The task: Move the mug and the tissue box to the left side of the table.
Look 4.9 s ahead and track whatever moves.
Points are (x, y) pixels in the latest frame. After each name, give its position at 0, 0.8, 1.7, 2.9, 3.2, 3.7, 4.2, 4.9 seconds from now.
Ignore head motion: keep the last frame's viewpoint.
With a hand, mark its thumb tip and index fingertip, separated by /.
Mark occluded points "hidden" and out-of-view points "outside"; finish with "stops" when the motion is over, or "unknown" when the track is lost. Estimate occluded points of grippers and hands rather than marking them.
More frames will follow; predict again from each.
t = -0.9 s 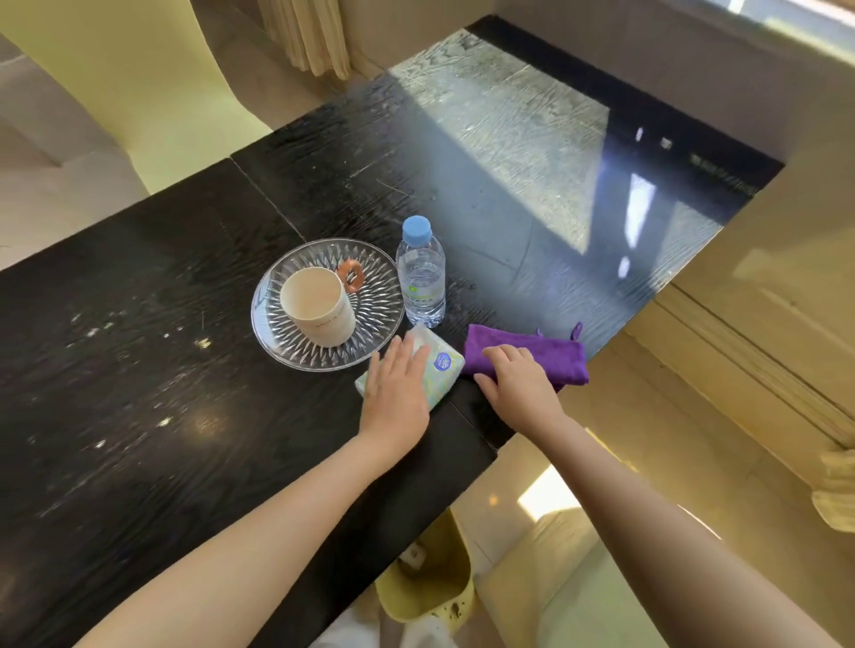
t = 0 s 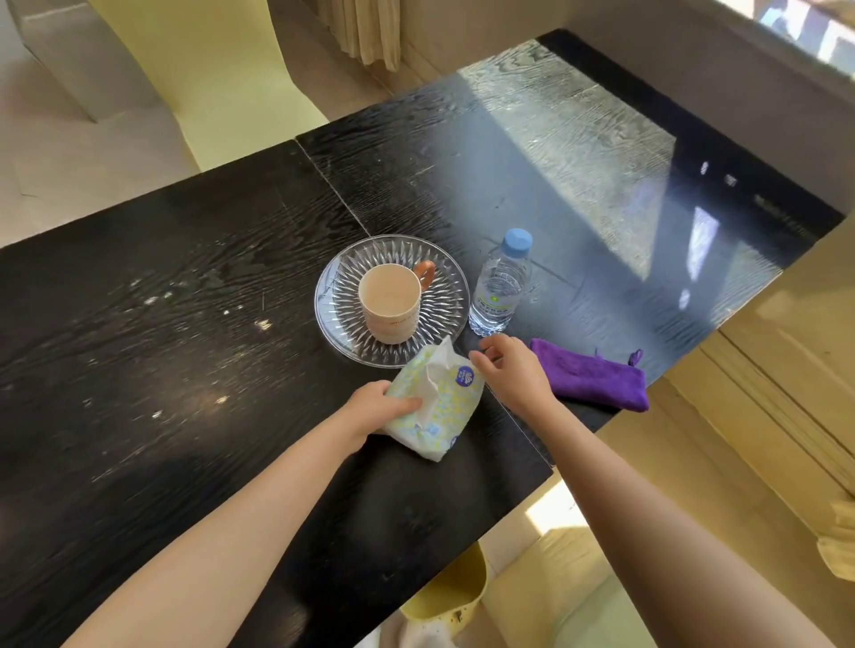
pale green tissue pack: (434, 399) (278, 403) outside outside outside outside outside outside
white mug with orange handle: (390, 302) (383, 300) (80, 448) outside outside outside outside outside
left hand: (421, 403)/(413, 396) (261, 413)/(262, 409) outside outside outside outside outside outside
right hand: (470, 353)/(478, 345) (359, 322)/(389, 284) (43, 509)/(32, 430) outside outside outside outside (44, 480)/(116, 441)

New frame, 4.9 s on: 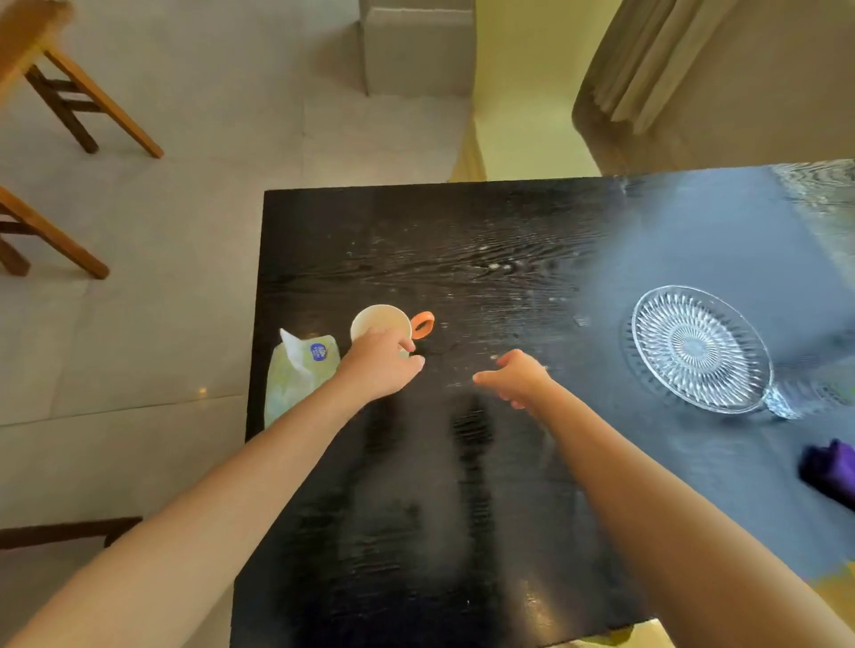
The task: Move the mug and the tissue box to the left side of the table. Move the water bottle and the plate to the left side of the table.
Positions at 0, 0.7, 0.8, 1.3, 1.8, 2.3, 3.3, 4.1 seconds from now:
clear patterned glass plate: (699, 349) (699, 349) (699, 349) (674, 345) (664, 337) (595, 313) (303, 239) (437, 228)
water bottle with blue cap: (808, 395) (808, 395) (808, 395) (808, 395) (805, 383) (728, 357) (410, 386) (388, 382)
left hand: (416, 353)/(410, 351) (745, 402)/(713, 393) (757, 397)/(718, 388) (680, 381)/(657, 374) (669, 366)/(665, 361) (578, 347)/(575, 338) (212, 315)/(232, 302) (340, 272)/(357, 272)
right hand: (474, 375)/(498, 367) (836, 436)/outside outside outside (840, 377)/outside (764, 362)/(785, 350) (398, 400)/(421, 355) (520, 322)/(507, 331)

